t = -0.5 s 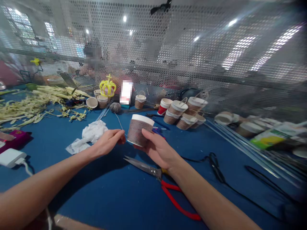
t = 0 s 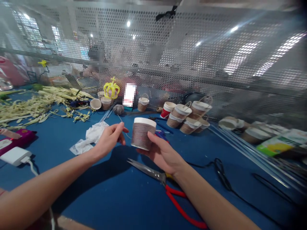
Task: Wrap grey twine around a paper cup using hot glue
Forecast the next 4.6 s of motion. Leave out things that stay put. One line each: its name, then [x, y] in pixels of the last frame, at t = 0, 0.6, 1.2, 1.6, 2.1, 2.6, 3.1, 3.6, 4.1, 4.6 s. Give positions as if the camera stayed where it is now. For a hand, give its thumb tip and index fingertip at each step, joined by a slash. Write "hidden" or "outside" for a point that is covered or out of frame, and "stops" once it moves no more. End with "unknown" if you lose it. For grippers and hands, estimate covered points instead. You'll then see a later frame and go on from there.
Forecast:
paper cup wrapped in grey twine: [143, 134] [143, 135] [141, 139] [142, 136] [142, 134] [142, 136] [138, 141] [139, 148] [142, 155] [143, 155]
left hand: [125, 123]/[129, 132] [125, 127]/[121, 137] [133, 140]/[127, 150] [133, 136]/[126, 145] [126, 131]/[124, 138] [130, 138]/[126, 147] [135, 142]/[134, 138] [137, 156]/[140, 150] [137, 164]/[138, 162] [140, 164]/[142, 160]
right hand: [147, 132]/[139, 129] [144, 134]/[139, 129] [140, 138]/[137, 132] [143, 135]/[137, 131] [144, 132]/[138, 132] [144, 133]/[137, 131] [132, 152]/[136, 132] [143, 136]/[135, 133] [143, 137]/[143, 138] [141, 136]/[142, 140]

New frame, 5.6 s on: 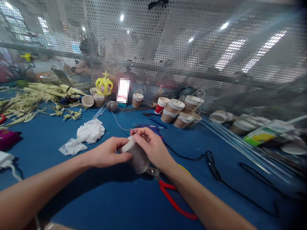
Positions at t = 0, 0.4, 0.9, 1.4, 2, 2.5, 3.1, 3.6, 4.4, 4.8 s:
paper cup wrapped in grey twine: [137, 154] [137, 158] [134, 155] [127, 140] [125, 140] [123, 139] [121, 138] [122, 139] stops
blue hot glue gun: [153, 130] [153, 130] [153, 130] [152, 129] [155, 124] [153, 141] [147, 150] stops
strand of grey twine: [119, 125] [118, 126] [116, 122] [115, 119] stops
left hand: [132, 156]/[132, 156] [134, 151]/[131, 159] [130, 139]/[124, 149] [122, 133]/[121, 143] [122, 132]/[117, 141] [122, 130]/[117, 141] [123, 130]/[121, 141] [123, 130]/[120, 142] [123, 133]/[119, 142] [123, 134]/[118, 142]
right hand: [135, 135]/[137, 138] [132, 136]/[133, 137] [140, 128]/[136, 130] [153, 134]/[155, 134] [157, 134]/[157, 133] [147, 150]/[144, 148] [147, 154]/[143, 157] stops

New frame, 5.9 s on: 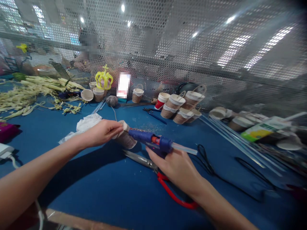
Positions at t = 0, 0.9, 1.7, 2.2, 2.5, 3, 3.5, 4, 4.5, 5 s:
blue hot glue gun: [153, 140] [154, 139] [152, 143] [156, 139] [157, 136] [158, 134] [158, 136] [159, 133] [156, 137] [163, 125]
right hand: [151, 147]/[146, 148] [154, 144]/[148, 146] [150, 147]/[147, 151] [155, 141]/[150, 146] [156, 141]/[152, 149] [156, 140]/[150, 145] [156, 140]/[151, 144] [156, 139]/[152, 143] [152, 144]/[153, 153] [156, 133]/[162, 138]

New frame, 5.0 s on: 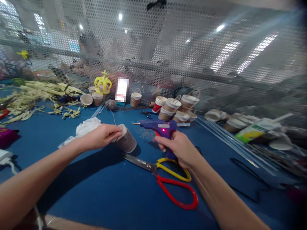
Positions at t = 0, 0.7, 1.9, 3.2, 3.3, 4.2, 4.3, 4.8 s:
paper cup wrapped in grey twine: [125, 139] [126, 140] [128, 141] [134, 144] [132, 140] [133, 137] [133, 138] [132, 140]
blue hot glue gun: [160, 128] [149, 129] [154, 131] stops
strand of grey twine: [114, 118] [114, 118] [122, 118] [116, 119] stops
left hand: [121, 134]/[115, 140] [123, 136]/[117, 142] [123, 131]/[117, 139] [124, 131]/[119, 141] [123, 128]/[119, 137] [127, 143]/[128, 140] [127, 141]/[127, 139] [122, 141]/[127, 139]
right hand: [154, 136]/[159, 141] [145, 122]/[147, 127] [134, 122]/[135, 127] [135, 121]/[132, 127] [134, 126]/[131, 128] [129, 147]/[133, 128] [128, 149]/[132, 128] [128, 150]/[131, 130]

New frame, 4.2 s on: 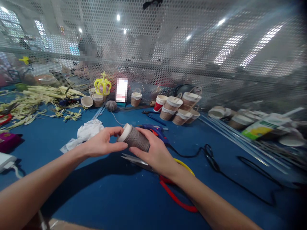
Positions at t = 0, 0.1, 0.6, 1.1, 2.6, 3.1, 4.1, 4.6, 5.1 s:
blue hot glue gun: [155, 131] [155, 131] [155, 131] [155, 131] [155, 131] [155, 131] [164, 127] [157, 142] [155, 144]
left hand: [128, 144]/[129, 141] [128, 142]/[128, 140] [123, 142]/[128, 140] [124, 137]/[123, 142] [124, 129]/[124, 139] [130, 147]/[132, 144] [126, 148]/[127, 146] [126, 148]/[130, 144] [126, 148]/[128, 146]
right hand: [130, 148]/[134, 128] [130, 150]/[133, 129] [130, 151]/[132, 131] [130, 152]/[130, 132] [130, 148]/[134, 130] [128, 152]/[132, 132] [156, 138]/[159, 141] [152, 149]/[152, 154] [152, 151]/[150, 153]

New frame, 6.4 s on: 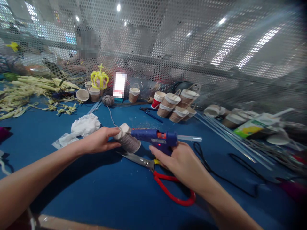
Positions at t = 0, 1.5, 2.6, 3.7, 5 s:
blue hot glue gun: [157, 137] [158, 133] [157, 133] [143, 124] [148, 123]
strand of grey twine: [111, 117] [111, 117] [112, 116] [110, 114] [123, 114]
right hand: [151, 143]/[156, 153] [152, 141]/[159, 152] [152, 140]/[158, 152] [142, 117]/[144, 118] [136, 121]/[138, 125]

